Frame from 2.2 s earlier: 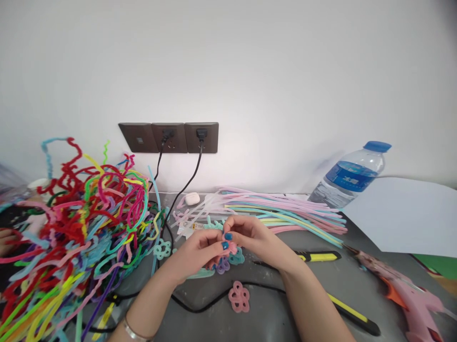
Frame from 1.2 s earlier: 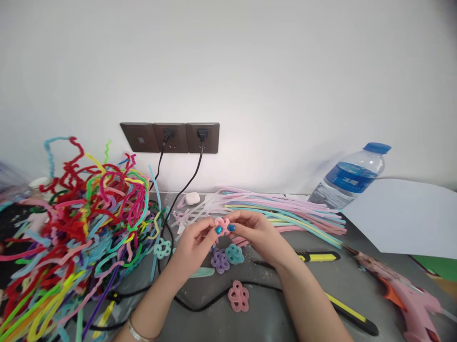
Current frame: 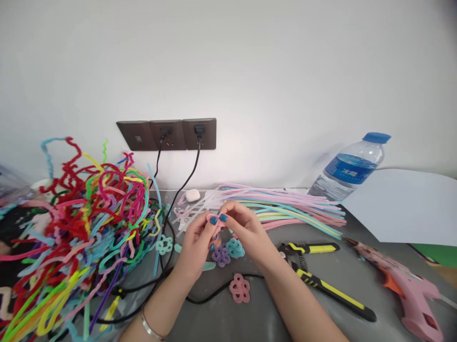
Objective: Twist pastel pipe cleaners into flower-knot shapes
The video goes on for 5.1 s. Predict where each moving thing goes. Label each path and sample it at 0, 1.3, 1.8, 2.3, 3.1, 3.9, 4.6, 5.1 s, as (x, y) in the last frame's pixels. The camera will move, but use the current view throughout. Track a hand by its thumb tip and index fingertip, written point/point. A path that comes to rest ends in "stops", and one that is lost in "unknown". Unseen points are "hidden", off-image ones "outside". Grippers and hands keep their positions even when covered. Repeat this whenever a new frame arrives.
left hand: (215, 215)/(218, 230) (219, 215)/(217, 221) (218, 223)/(220, 228) (217, 216)/(216, 222) (220, 219)/(220, 219) (217, 221)/(216, 222) (219, 218)/(214, 221) (221, 219)/(218, 212)

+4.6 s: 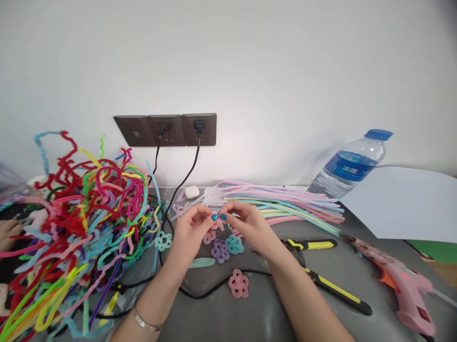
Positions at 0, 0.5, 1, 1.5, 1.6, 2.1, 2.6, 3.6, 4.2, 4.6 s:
small light pink pipe cleaner flower: (218, 219) (222, 218) (223, 222) (221, 220) (220, 219) (220, 216) (228, 226) (220, 217) (225, 224) (220, 215)
left hand: (219, 215)/(214, 218) (221, 215)/(218, 209) (226, 223)/(223, 222) (223, 214)/(218, 216) (221, 213)/(216, 213) (222, 215)/(219, 211) (230, 224)/(226, 223) (221, 213)/(219, 211) (227, 220)/(226, 219) (221, 213)/(222, 215)
right hand: (221, 213)/(221, 219) (221, 210)/(224, 217) (226, 221)/(225, 221) (228, 220)/(224, 218) (227, 217)/(223, 216) (227, 210)/(223, 207) (230, 220)/(229, 223) (223, 216)/(223, 219) (225, 219)/(235, 219) (231, 210)/(226, 208)

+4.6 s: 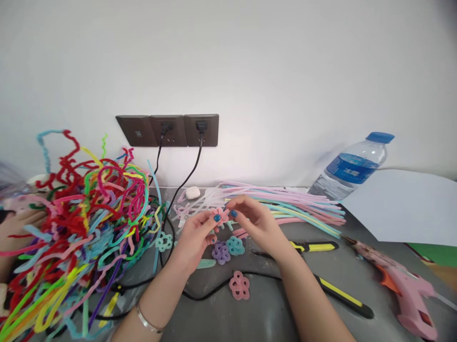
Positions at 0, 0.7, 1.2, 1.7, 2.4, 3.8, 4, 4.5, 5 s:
left hand: (223, 214)/(223, 216) (227, 219)/(225, 223) (216, 212)/(210, 220) (221, 212)/(214, 223) (219, 218)/(218, 219) (224, 215)/(221, 222) (224, 217)/(220, 225) (226, 215)/(223, 221) (220, 213)/(216, 216)
right hand: (233, 212)/(227, 209) (227, 212)/(225, 218) (219, 216)/(209, 215) (220, 213)/(217, 220) (220, 219)/(223, 226) (225, 211)/(226, 218) (226, 212)/(227, 217) (226, 210)/(228, 217) (230, 208)/(226, 208)

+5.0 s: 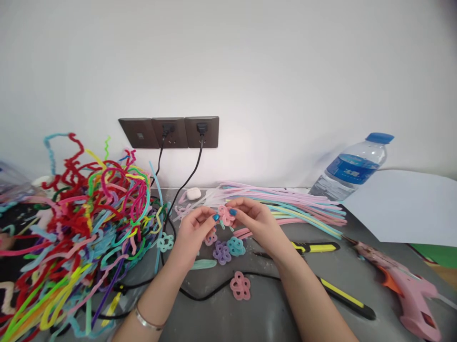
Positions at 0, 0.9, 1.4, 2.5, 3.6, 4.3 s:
small light pink pipe cleaner flower: (225, 216) (222, 217) (225, 229) (218, 214) (220, 215) (222, 216)
left hand: (220, 214)/(217, 216) (224, 217)/(223, 216) (230, 226)/(226, 230) (218, 211)/(212, 215) (221, 213)/(216, 215) (222, 214)/(217, 220)
right hand: (230, 208)/(227, 209) (221, 216)/(227, 222) (229, 226)/(229, 235) (225, 214)/(223, 217) (225, 210)/(224, 219) (225, 208)/(222, 214)

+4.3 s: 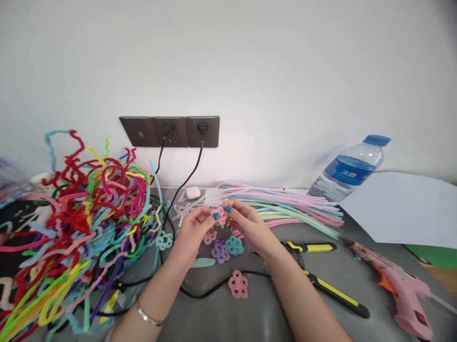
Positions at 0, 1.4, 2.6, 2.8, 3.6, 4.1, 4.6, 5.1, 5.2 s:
left hand: (221, 213)/(216, 218) (220, 215)/(220, 214) (220, 220)/(215, 226) (218, 215)/(210, 226) (218, 213)/(218, 216) (222, 211)/(219, 216) (219, 212)/(211, 214) (224, 215)/(215, 214) (219, 210)/(214, 211)
right hand: (224, 207)/(221, 213) (225, 211)/(222, 214) (221, 212)/(226, 219) (219, 210)/(223, 216) (224, 207)/(222, 214) (223, 208)/(219, 213) (237, 199)/(227, 201) (223, 217)/(223, 219) (226, 212)/(227, 214)

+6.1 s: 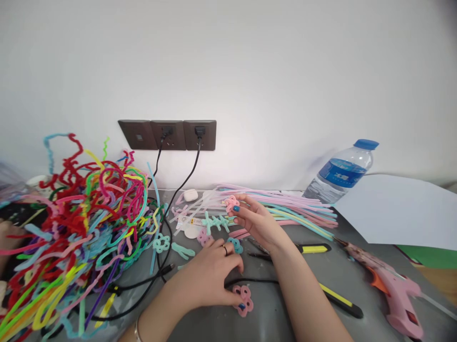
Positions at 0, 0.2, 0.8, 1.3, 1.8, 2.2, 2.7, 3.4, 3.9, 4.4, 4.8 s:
small light pink pipe cleaner flower: (232, 204) (231, 205) (235, 201) (212, 217) (213, 218) (218, 215) (225, 210) (219, 219) (221, 227) (222, 222) (224, 219)
larger pink pipe cleaner flower: (242, 299) (242, 297) (225, 237) (211, 222) (211, 222) (211, 220) (223, 242) (245, 285) stops
left hand: (242, 308)/(241, 277) (244, 306)/(246, 286) (231, 239)/(236, 246) (216, 217)/(220, 210) (211, 216)/(217, 213) (210, 212)/(217, 212) (249, 278)/(251, 266) (217, 220)/(215, 221) (220, 227)/(218, 230) (222, 220)/(220, 227) (224, 221)/(224, 224)
right hand: (233, 207)/(232, 199) (232, 208)/(230, 201) (238, 202)/(236, 201) (217, 216)/(217, 216) (219, 216)/(218, 216) (224, 212)/(221, 209) (235, 210)/(232, 216) (226, 214)/(220, 210) (218, 216)/(219, 223) (220, 212)/(221, 219) (223, 208)/(224, 214)

